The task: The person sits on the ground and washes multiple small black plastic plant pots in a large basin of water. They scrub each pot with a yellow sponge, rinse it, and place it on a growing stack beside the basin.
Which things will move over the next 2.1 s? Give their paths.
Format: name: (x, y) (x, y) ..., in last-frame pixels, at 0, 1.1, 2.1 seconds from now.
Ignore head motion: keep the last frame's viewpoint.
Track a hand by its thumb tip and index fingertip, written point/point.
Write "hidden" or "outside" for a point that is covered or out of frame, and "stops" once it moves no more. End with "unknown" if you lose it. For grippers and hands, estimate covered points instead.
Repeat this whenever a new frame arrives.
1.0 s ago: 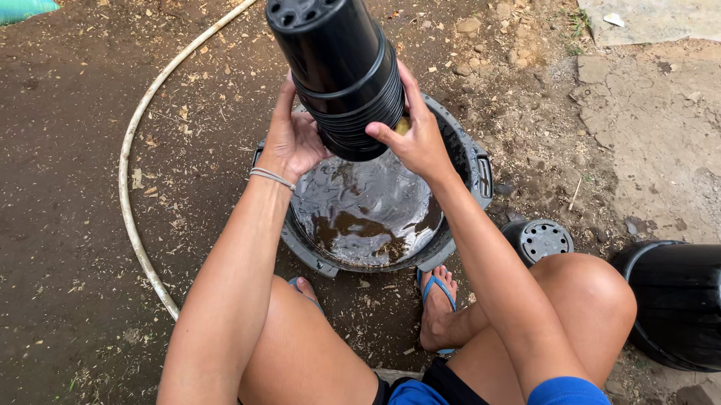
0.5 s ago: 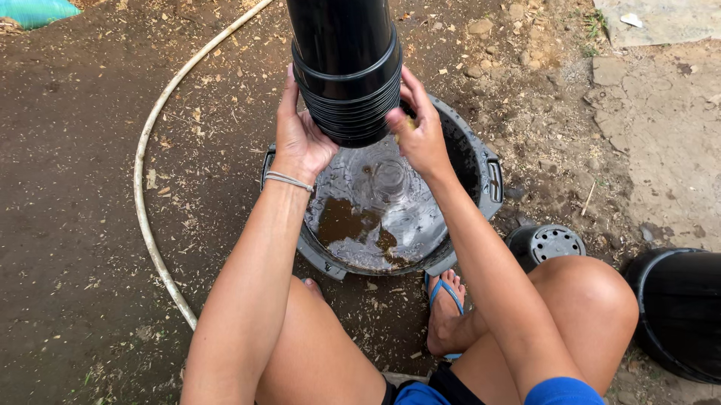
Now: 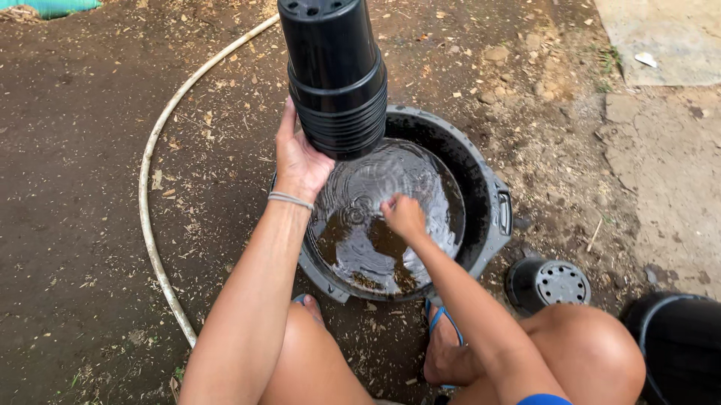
stack of small black plastic pots: (335, 77) outside hidden
left hand: (289, 98)/(332, 99) outside unknown
right hand: (379, 198)/(389, 202) outside unknown

